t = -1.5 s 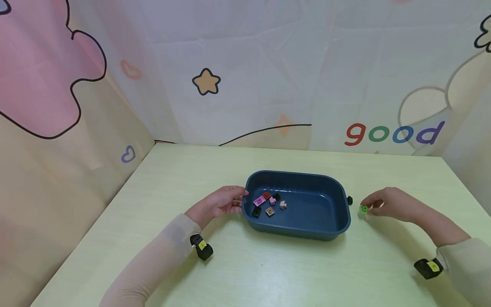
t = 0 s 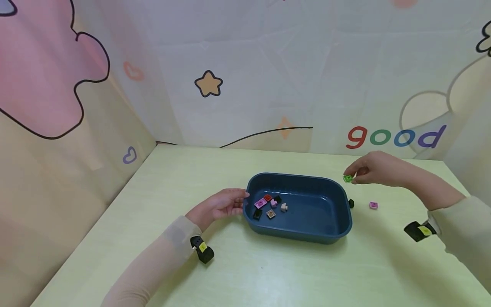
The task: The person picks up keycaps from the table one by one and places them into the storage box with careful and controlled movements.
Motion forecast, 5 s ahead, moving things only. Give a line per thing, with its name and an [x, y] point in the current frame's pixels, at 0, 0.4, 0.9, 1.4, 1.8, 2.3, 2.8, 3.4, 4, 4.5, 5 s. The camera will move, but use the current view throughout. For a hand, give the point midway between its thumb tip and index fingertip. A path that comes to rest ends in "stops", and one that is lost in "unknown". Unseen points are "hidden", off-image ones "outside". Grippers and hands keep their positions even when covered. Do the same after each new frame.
green keycap: [348, 178] [331, 175] [312, 175] [299, 177] [294, 180] [286, 185] [279, 188] [272, 195] [268, 200] [268, 204] [268, 206]
right hand: [343, 180] [328, 176] [311, 175] [298, 176] [293, 179] [286, 183] [279, 186] [272, 192] [268, 197] [268, 201] [268, 202]

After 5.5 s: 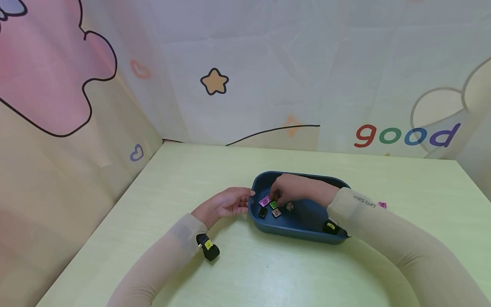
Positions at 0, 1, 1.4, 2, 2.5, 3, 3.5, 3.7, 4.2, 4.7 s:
right hand: [274, 199] [293, 181] [305, 180] [325, 181] [342, 186] [365, 190] [380, 198] [380, 200] stops

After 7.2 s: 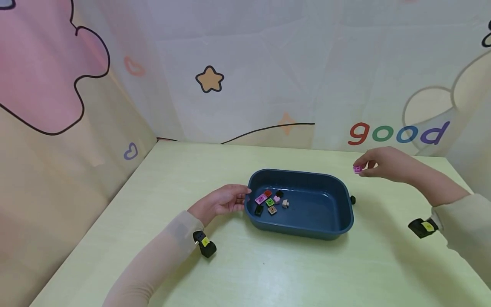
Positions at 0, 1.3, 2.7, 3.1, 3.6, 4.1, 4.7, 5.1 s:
pink keycap: [357, 170] [315, 167] [289, 182] [288, 188] [288, 193] [288, 197] stops
right hand: [352, 172] [313, 168] [287, 181] [287, 186] [287, 191] [287, 195] stops

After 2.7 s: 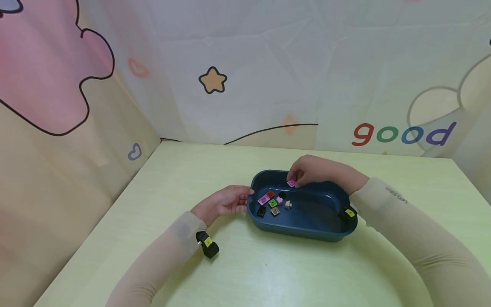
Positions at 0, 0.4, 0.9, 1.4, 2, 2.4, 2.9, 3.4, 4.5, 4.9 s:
pink keycap: [292, 183] [291, 189] [291, 194] [291, 198] stops
right hand: [290, 182] [290, 187] [290, 192] [290, 196] [290, 197] [290, 196] [292, 189] [301, 174] [343, 178] [350, 188]

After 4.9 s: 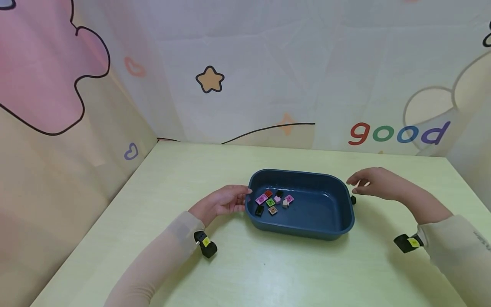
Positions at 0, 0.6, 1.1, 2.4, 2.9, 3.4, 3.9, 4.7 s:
black keycap: [353, 200] [353, 200] [353, 198] [359, 186] [354, 173] [339, 167] [319, 168] [297, 181]
right hand: [346, 187] [350, 195] [347, 198] [353, 186] [349, 175] [334, 169] [315, 170] [294, 182]

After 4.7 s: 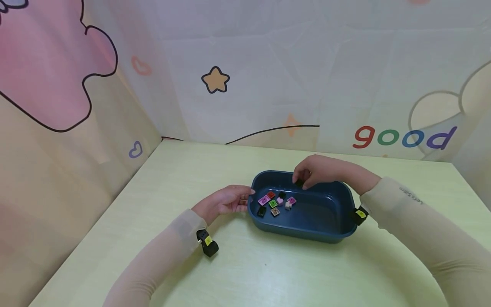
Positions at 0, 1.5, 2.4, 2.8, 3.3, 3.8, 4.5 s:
black keycap: [300, 182] [284, 205] [281, 207] stops
right hand: [297, 184] [282, 202] [281, 204] [283, 202] [289, 190] [308, 175] [346, 186]

